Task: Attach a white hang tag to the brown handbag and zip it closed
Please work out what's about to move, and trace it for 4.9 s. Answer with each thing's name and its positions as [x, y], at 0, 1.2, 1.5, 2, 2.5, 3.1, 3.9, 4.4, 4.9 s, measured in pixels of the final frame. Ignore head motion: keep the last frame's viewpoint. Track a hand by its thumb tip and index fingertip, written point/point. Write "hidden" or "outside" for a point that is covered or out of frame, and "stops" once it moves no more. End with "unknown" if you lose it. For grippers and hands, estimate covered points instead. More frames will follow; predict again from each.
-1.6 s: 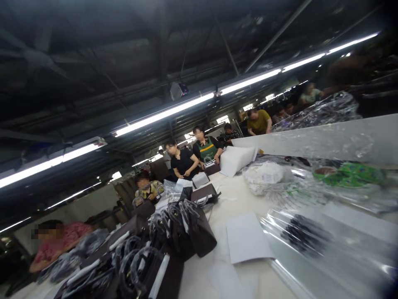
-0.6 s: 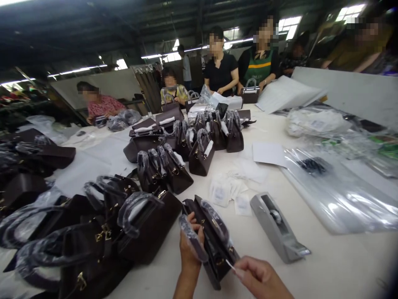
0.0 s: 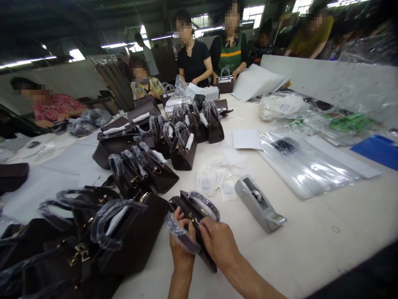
small brown handbag with wrapped handles: [194, 226] [195, 222] [194, 223] [193, 222] [193, 222] [194, 221] [195, 218] hidden hidden
white dudlin hang tag: hidden [217, 279] [216, 277] [215, 276] [216, 278] [216, 275] [222, 264] [214, 253] [207, 243]
left hand: [190, 222]/[192, 225] [186, 221]/[188, 219] [186, 222]/[189, 219] [187, 222]/[189, 218] [186, 222]/[189, 220] [186, 218]/[187, 217] [190, 226]/[188, 225] unknown
right hand: [202, 225]/[200, 232] [202, 227]/[197, 231] [196, 220]/[193, 223] [192, 218]/[190, 223] [192, 222]/[187, 226] [191, 219]/[187, 224] [209, 225]/[208, 211] [203, 224]/[208, 197] [201, 224]/[198, 225]

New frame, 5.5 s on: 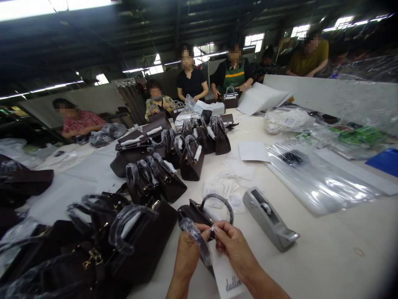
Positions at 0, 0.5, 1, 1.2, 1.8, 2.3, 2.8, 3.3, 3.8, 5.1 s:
small brown handbag with wrapped handles: [200, 228] [198, 230] [199, 232] [198, 233] [198, 233] [199, 232] [199, 232] [201, 230] [200, 229] [203, 236]
white dudlin hang tag: [228, 271] [225, 271] [228, 275] [228, 277] [228, 276] [227, 275] [226, 273] [227, 275] [230, 275] [219, 242]
left hand: [210, 231]/[211, 228] [210, 233]/[213, 231] [211, 233]/[213, 228] [211, 234]/[215, 231] [210, 234]/[213, 229] [209, 234]/[210, 227] [209, 239]/[214, 232] [209, 234]/[209, 230] [213, 234]/[212, 230] [225, 289]/[223, 269]
right hand: [215, 226]/[214, 232] [213, 232]/[210, 229] [215, 231]/[217, 230] [215, 232]/[216, 229] [214, 230]/[213, 227] [215, 229]/[215, 219] [214, 233]/[213, 223] [212, 237]/[210, 230] [212, 236]/[206, 231] [222, 226]/[226, 221]

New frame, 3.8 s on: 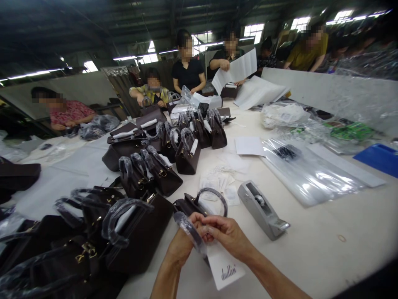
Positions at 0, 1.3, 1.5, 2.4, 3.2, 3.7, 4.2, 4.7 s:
small brown handbag with wrapped handles: [196, 221] [198, 227] [199, 227] [201, 234] [200, 232] [202, 230] [204, 233] [201, 229]
white dudlin hang tag: [224, 263] [214, 233] [216, 231] [210, 230] [206, 255] [209, 258] [210, 253] [207, 265]
left hand: [208, 226]/[207, 222] [219, 276]/[217, 258] [223, 271]/[220, 249] [199, 281]/[216, 272] [202, 280]/[211, 272] [204, 281]/[210, 270] [203, 283]/[206, 288] [204, 279]/[207, 283]
right hand: [207, 227]/[201, 222] [217, 218]/[221, 213] [220, 218]/[223, 215] [219, 220]/[222, 219] [220, 256]/[214, 259] [216, 270]/[211, 270] [215, 255]/[203, 260] [223, 264]/[216, 269]

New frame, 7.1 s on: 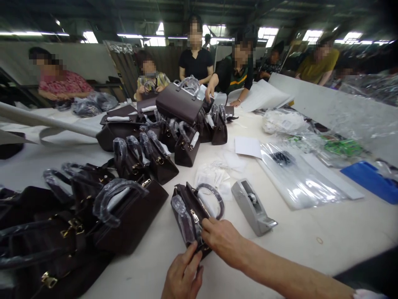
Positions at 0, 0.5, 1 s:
left hand: [196, 267]/[200, 255] [201, 256]/[206, 248] [182, 254]/[189, 247]
right hand: [208, 239]/[207, 242] [213, 251]/[209, 251] [202, 226]/[195, 222]

